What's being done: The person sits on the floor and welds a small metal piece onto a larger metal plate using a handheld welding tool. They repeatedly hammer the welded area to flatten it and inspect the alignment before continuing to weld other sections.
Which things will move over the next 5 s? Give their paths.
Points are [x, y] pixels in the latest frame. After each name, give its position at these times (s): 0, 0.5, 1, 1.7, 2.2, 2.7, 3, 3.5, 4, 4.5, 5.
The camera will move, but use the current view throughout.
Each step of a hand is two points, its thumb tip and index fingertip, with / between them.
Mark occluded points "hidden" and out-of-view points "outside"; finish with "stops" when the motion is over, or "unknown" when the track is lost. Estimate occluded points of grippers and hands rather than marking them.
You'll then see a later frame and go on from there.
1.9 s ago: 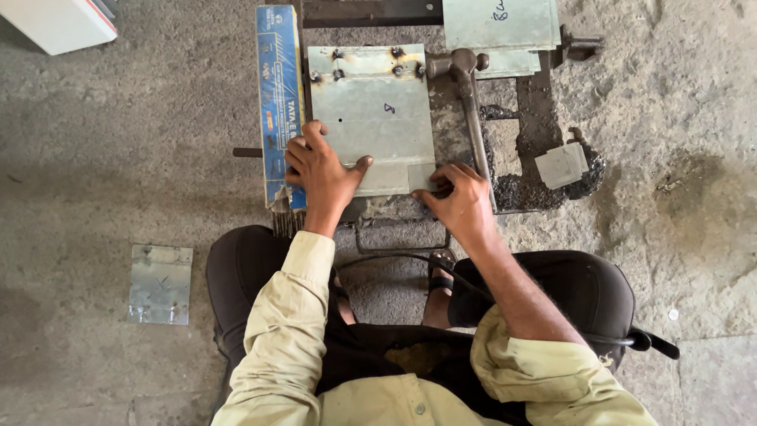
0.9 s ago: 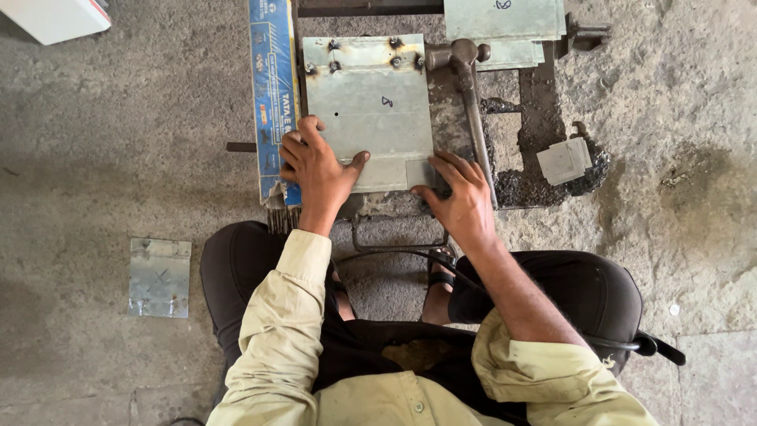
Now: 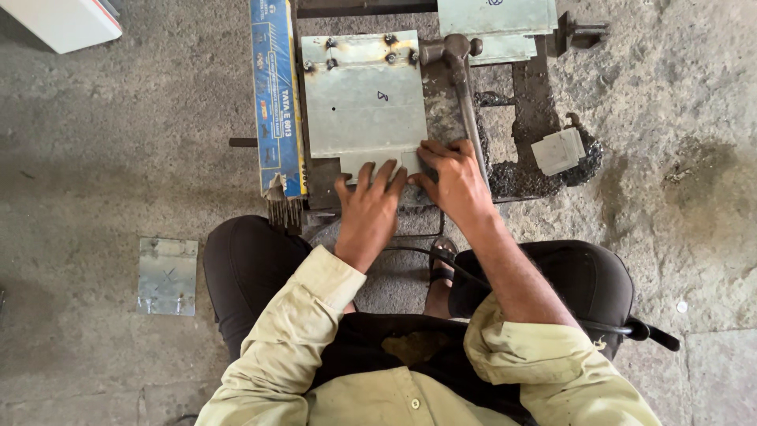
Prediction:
black welding electrode holder: [654, 335] [654, 335] [654, 335] [654, 335] [654, 335] [654, 335] [654, 335] [652, 331] [614, 210] stops
left hand: [381, 204]/[397, 172] [398, 199]/[403, 176] [397, 203]/[399, 179] [395, 202]/[398, 177] [398, 201]/[398, 174] [401, 200]/[399, 170] [402, 198]/[401, 170] [398, 198]/[400, 166] [394, 198]/[396, 166] [392, 193]/[397, 164] [397, 188]/[399, 161]
right hand: [419, 180]/[421, 153] [427, 176]/[422, 151] [422, 179]/[423, 149] [418, 175]/[427, 150] [419, 174]/[430, 162] [645, 231]/[654, 228] [679, 340]/[641, 363] [653, 310]/[631, 297] [610, 192]/[639, 180] [559, 210]/[639, 192] [563, 213]/[641, 193]

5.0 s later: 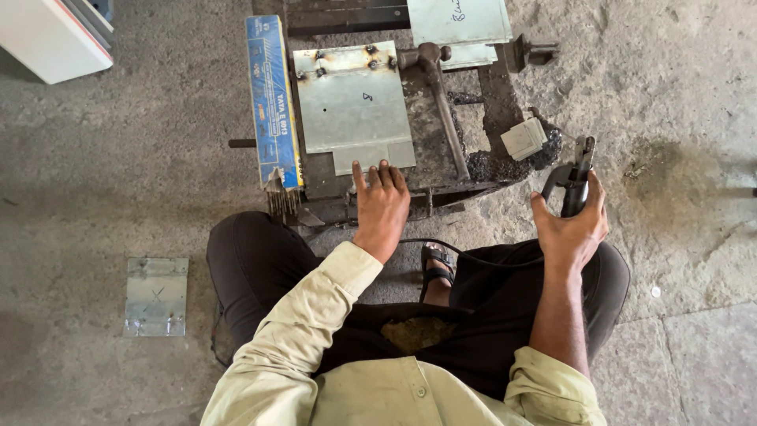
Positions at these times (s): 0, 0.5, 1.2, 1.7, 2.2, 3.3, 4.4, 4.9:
black welding electrode holder: [576, 183] [576, 182] [470, 187] [427, 187] [425, 184] stops
left hand: [391, 190]/[391, 166] [391, 195]/[390, 167] [394, 191]/[388, 168] [393, 193]/[388, 167] [393, 191]/[388, 167] [391, 193]/[386, 167] [389, 194]/[385, 169] [392, 202]/[392, 183]
right hand: [536, 198]/[596, 174] [538, 196]/[596, 175] [450, 215]/[488, 178] [423, 226]/[444, 183] [421, 224]/[443, 182] [423, 226]/[444, 184] [420, 227]/[440, 185] [418, 223]/[438, 183]

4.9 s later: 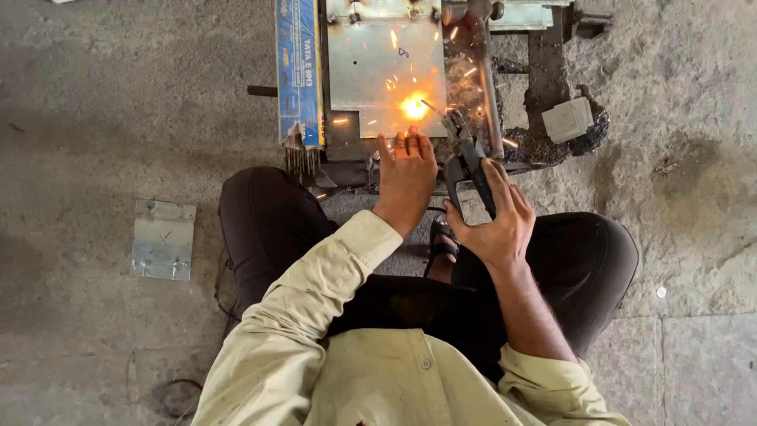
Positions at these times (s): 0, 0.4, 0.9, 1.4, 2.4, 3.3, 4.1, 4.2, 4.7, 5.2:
black welding electrode holder: [471, 159] [468, 162] [468, 163] [467, 163] [592, 168] [495, 184] [473, 185] stops
left hand: [424, 174]/[427, 153] [420, 166]/[420, 137] [425, 168]/[422, 140] [430, 170]/[424, 145] [371, 117]/[370, 110] [380, 160]/[394, 149] [378, 156]/[394, 151] [378, 156]/[394, 150] [364, 142]/[376, 117] [320, 114]/[314, 99]
right hand: [453, 202]/[482, 160] [453, 206]/[483, 163] [453, 207]/[482, 164] [454, 208]/[483, 166] [556, 188]/[610, 169] [473, 218]/[510, 181] [454, 228]/[485, 185] stops

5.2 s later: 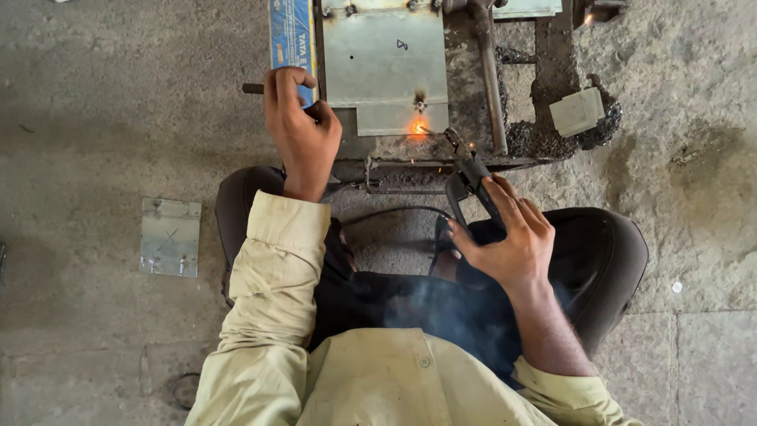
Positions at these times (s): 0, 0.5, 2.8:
black welding electrode holder: [474, 174] [470, 174] [605, 165]
right hand: [457, 221]/[487, 177] [455, 219]/[485, 179] [618, 184]/[608, 160]

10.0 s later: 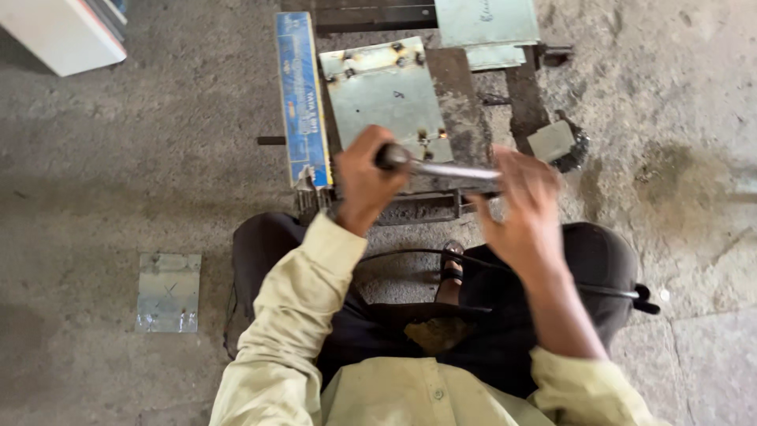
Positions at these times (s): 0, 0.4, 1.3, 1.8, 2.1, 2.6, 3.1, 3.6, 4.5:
large marked metal plate: [383, 103] [383, 103] [374, 99] [382, 94] [383, 93] [381, 89] [378, 88] [381, 85] [386, 86]
ball-peen hammer: [432, 168] [438, 172] [471, 150] [490, 125] [495, 123] [493, 141] [511, 115] [482, 147] [480, 162]
left hand: [403, 146]/[392, 151] [429, 155]/[409, 135] [358, 140]/[365, 122] [352, 116]/[354, 98] [338, 114]/[336, 96] [342, 119]/[323, 112] [355, 129]/[323, 112] [362, 116]/[326, 106] [369, 121]/[334, 109]
right hand: [489, 196]/[508, 156] [436, 175]/[436, 169] [460, 151]/[467, 129] [478, 131]/[497, 107] [490, 125]/[497, 105] [481, 142]/[495, 123] [503, 119]/[521, 95] [472, 151]/[480, 119] [475, 170]/[480, 141]

